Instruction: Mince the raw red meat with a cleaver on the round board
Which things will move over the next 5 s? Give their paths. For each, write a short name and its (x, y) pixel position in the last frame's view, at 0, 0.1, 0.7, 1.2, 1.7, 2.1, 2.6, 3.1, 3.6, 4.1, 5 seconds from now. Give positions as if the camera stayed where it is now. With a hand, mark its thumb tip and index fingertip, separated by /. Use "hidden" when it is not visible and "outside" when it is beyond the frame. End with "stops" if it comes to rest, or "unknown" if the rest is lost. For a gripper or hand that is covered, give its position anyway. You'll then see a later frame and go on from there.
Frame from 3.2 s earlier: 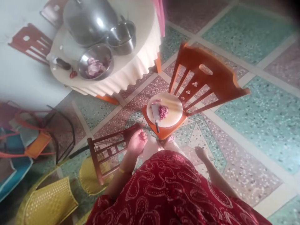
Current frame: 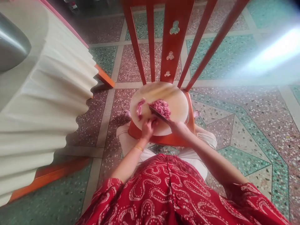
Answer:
cleaver with black handle: (160, 115) (160, 117) (159, 129) (172, 124) (151, 117) (143, 99) (145, 103) (155, 115) (145, 109) (147, 110) (149, 112)
dark red piece of raw meat: (154, 122) (154, 120) (160, 125) stops
left hand: (155, 122)/(156, 119) (155, 122)/(156, 119) (162, 125)/(162, 122) (166, 126)/(164, 121) (164, 126)/(166, 123) stops
right hand: (170, 125)/(166, 120) (170, 125)/(167, 121) (180, 123)/(179, 126) (178, 126)/(176, 124) (176, 128)/(172, 125) (176, 128)/(170, 124) (173, 127)/(169, 122) (178, 125)/(175, 123) (172, 126)/(169, 122) unknown

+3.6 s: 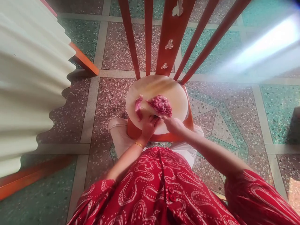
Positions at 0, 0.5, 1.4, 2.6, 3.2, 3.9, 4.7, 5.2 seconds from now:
cleaver with black handle: (153, 112) (152, 112) (150, 112) (149, 112) (160, 118) (156, 117) (159, 120) (163, 122)

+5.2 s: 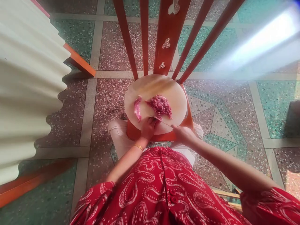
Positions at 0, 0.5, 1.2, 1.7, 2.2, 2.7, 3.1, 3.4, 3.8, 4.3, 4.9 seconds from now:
cleaver with black handle: (163, 122) (160, 114) (160, 120) (161, 112) (157, 121) (151, 117) (158, 117) (158, 122) (157, 120) (161, 114) (158, 122)
right hand: (173, 131)/(168, 125) (174, 125)/(171, 122) (171, 130)/(166, 124) (173, 124)/(169, 120) (170, 131)/(166, 127) (167, 129)/(163, 124) (173, 127)/(169, 123) (173, 135)/(168, 130) (170, 132)/(165, 126) (174, 123)/(169, 118) (173, 134)/(167, 129)

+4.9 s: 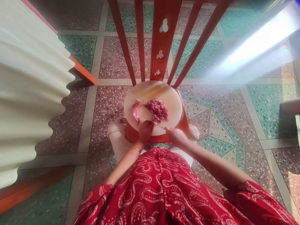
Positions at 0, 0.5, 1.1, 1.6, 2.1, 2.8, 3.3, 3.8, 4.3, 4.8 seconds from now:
cleaver with black handle: (156, 124) (159, 124) (156, 123) (151, 120) (148, 119) (145, 117) (144, 115) (154, 123) (152, 122) (153, 120)
right hand: (170, 134)/(165, 130) (169, 133)/(165, 129) (171, 134)/(167, 131) (165, 131)/(161, 127) unknown

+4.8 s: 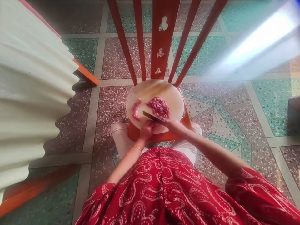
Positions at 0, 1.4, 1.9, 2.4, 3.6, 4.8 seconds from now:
cleaver with black handle: (155, 118) (157, 113) (149, 119) (151, 120) (154, 111) (157, 119)
right hand: (166, 125)/(162, 120) (169, 124)/(165, 120) (162, 129)/(158, 125) (166, 130)/(161, 125) (169, 122)/(165, 119) (171, 129)/(167, 123)

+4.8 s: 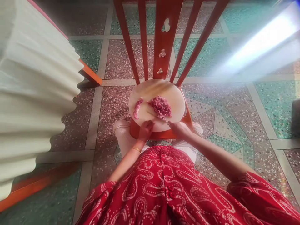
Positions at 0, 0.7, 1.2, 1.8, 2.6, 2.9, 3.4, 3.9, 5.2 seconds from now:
cleaver with black handle: (158, 117) (143, 115) (163, 109) (164, 103) (165, 114) (162, 111) (152, 111) (160, 108) hidden
pile of minced red meat: (161, 107) (161, 107) (161, 107) (160, 98) stops
pink fatty strip of raw meat: (137, 109) (137, 109) (137, 109) (138, 102) (150, 117) (151, 115) (150, 116) (149, 112) (151, 112)
left hand: (153, 125)/(155, 123) (152, 124)/(153, 123) (148, 114)/(149, 114) (139, 98)/(140, 96) (146, 121)/(147, 117) (153, 118)/(156, 113) (152, 118)/(157, 114) (150, 113)/(152, 111) (151, 113)/(153, 111)
right hand: (172, 127)/(168, 121) (157, 126)/(155, 122) (175, 116)/(171, 114) (175, 103)/(170, 102) (175, 122)/(175, 123) (171, 121)/(169, 120) (162, 119)/(159, 116) (170, 117)/(169, 116) unknown

